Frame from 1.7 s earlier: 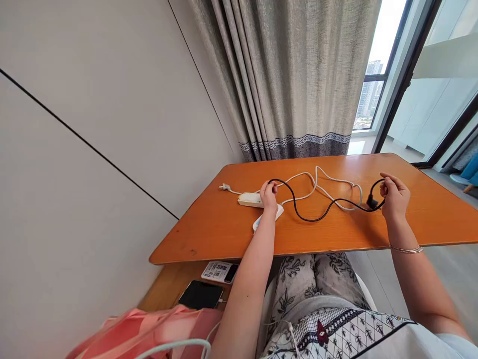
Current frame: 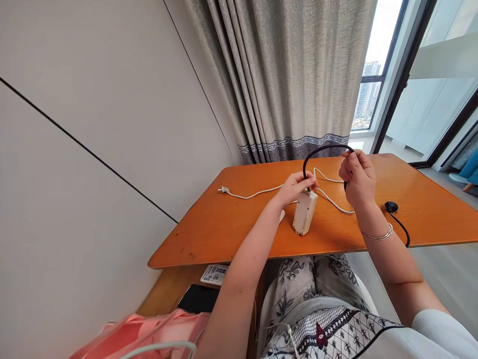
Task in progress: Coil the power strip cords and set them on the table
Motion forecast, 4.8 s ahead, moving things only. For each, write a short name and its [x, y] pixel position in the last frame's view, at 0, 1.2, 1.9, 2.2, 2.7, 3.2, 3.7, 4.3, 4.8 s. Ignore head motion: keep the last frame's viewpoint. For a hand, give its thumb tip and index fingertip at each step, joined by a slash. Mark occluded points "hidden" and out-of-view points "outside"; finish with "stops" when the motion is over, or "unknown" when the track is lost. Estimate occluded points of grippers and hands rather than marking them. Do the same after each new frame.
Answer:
cream power strip with black cord: [305, 211] [308, 221] [305, 224] [306, 228] [305, 229] [305, 229] [306, 229] [312, 229] [310, 230]
left hand: [320, 178]/[315, 187] [311, 185]/[317, 196] [313, 186]/[316, 197] [303, 186]/[308, 203] [315, 182]/[318, 198] [308, 178]/[304, 196] [290, 173]/[289, 192] [290, 171]/[289, 195] [304, 183]/[301, 202]
right hand: [351, 151]/[342, 158] [316, 212]/[319, 216] [320, 196]/[317, 184] [317, 190]/[311, 176] [321, 182]/[316, 178] [329, 184]/[317, 180] [336, 198]/[333, 195] [329, 198]/[331, 206] [322, 216]/[317, 205]

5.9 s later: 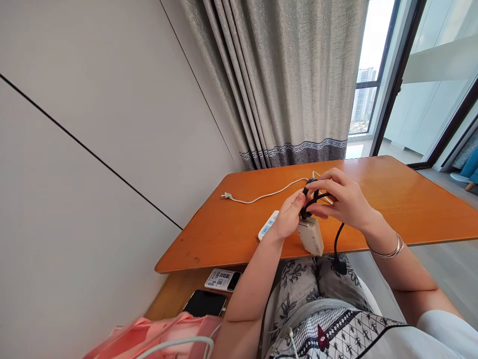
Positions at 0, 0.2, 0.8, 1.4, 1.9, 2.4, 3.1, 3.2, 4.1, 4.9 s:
cream power strip with black cord: [311, 236] [309, 234] [308, 239] [307, 242] [312, 242] [302, 227] [306, 232] [307, 233] [316, 249] [309, 249]
left hand: [303, 193]/[313, 200] [305, 191]/[318, 199] [304, 193]/[308, 208] [306, 196]/[307, 214] [276, 181]/[278, 201] [269, 176]/[273, 200] [297, 193]/[299, 207] [298, 194]/[301, 208] [296, 188]/[297, 207] [308, 194]/[312, 200]
right hand: [307, 204]/[302, 191] [304, 203]/[300, 182] [318, 195]/[312, 186] [321, 200]/[315, 195] [318, 206]/[312, 204] [331, 211]/[326, 203] [319, 204]/[319, 212] [313, 200]/[318, 203] [327, 179]/[308, 175] [321, 182]/[319, 191]

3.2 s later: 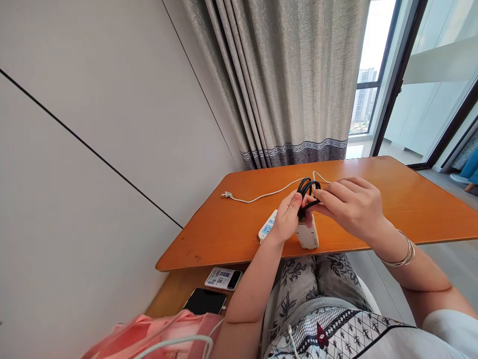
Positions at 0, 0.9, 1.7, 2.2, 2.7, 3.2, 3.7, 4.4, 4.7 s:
cream power strip with black cord: [308, 231] [316, 247] [310, 247] [305, 250] [307, 251] [301, 246] [307, 269] [319, 196] [321, 198]
left hand: [299, 193]/[302, 207] [297, 187]/[298, 206] [309, 193]/[312, 199] [315, 194]/[314, 203] [309, 188]/[307, 205] [280, 175]/[284, 192] [288, 179]/[292, 195] [297, 186]/[297, 203] [304, 190]/[302, 205]
right hand: [314, 199]/[319, 202] [328, 178]/[309, 174] [322, 181]/[319, 190] [318, 185]/[320, 197] [331, 180]/[311, 186] [310, 226]/[302, 229] [306, 240]/[296, 240] [314, 199]/[315, 191] [313, 198]/[311, 198]

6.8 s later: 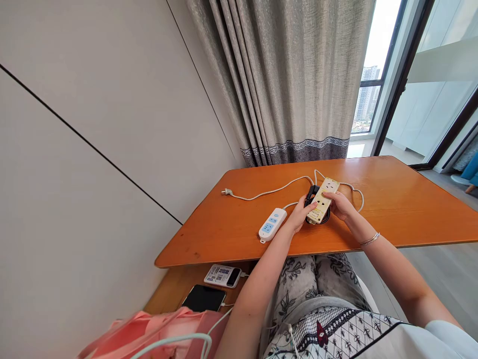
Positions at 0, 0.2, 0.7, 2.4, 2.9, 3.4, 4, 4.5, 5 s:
cream power strip with black cord: [323, 200] [323, 199] [358, 165] hidden [362, 171] stops
white power strip with white cord: [272, 223] [272, 223] [272, 223] [272, 223] [272, 223] [272, 223] [271, 213] [283, 246] [292, 240]
left hand: [318, 202]/[315, 194] [310, 195]/[311, 192] [309, 200]/[310, 200] [321, 221]/[323, 218] [321, 223]/[323, 220] [319, 223]/[322, 222] [289, 198]/[291, 198] [266, 184]/[270, 192] [284, 198]/[293, 197]
right hand: [321, 194]/[320, 191] [322, 192]/[322, 189] [360, 160]/[362, 159] unknown

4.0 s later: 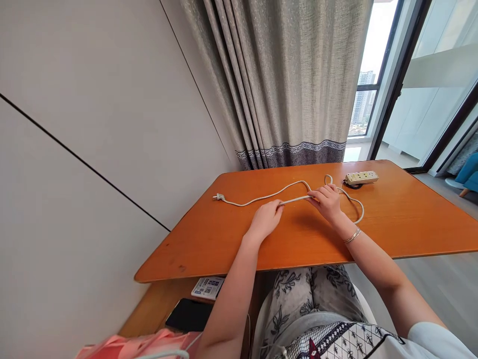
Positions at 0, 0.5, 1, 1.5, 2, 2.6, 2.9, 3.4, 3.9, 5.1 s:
white power strip with white cord: [265, 221] [277, 260] [286, 253] [297, 269] [296, 299] [296, 303] [288, 290] [294, 282] [296, 252] [304, 282]
left hand: [284, 207]/[286, 206] [257, 196]/[261, 205] [277, 212]/[287, 209] [302, 224]/[310, 227] [295, 218]/[305, 239] [280, 215]/[280, 234] [262, 207]/[267, 227] [265, 215]/[276, 233] [263, 220]/[274, 228] [287, 224]/[296, 238]
right hand: [307, 195]/[307, 195] [314, 198]/[312, 198] [306, 231]/[301, 224] [310, 245]/[301, 242] [314, 220]/[301, 216] [316, 224]/[304, 219] [319, 237]/[314, 217] [313, 247]/[305, 238] [315, 252]/[306, 241] [306, 217]/[295, 210]

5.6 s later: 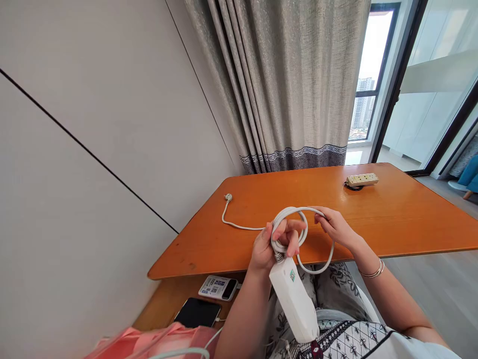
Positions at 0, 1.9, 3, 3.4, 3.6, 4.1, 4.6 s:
white power strip with white cord: [294, 298] [304, 286] [299, 288] [282, 279] [275, 284] [291, 268] [294, 260]
left hand: [268, 221]/[273, 241] [293, 226]/[299, 237] [266, 215]/[273, 232] [233, 211]/[243, 225] [228, 209]/[238, 223] [261, 221]/[268, 232] [267, 219]/[280, 220]
right hand: [317, 215]/[306, 209] [303, 219]/[298, 218] [319, 220]/[311, 211] [313, 228]/[305, 226] [313, 229]/[307, 225] [318, 232]/[310, 228] [313, 252]/[304, 248]

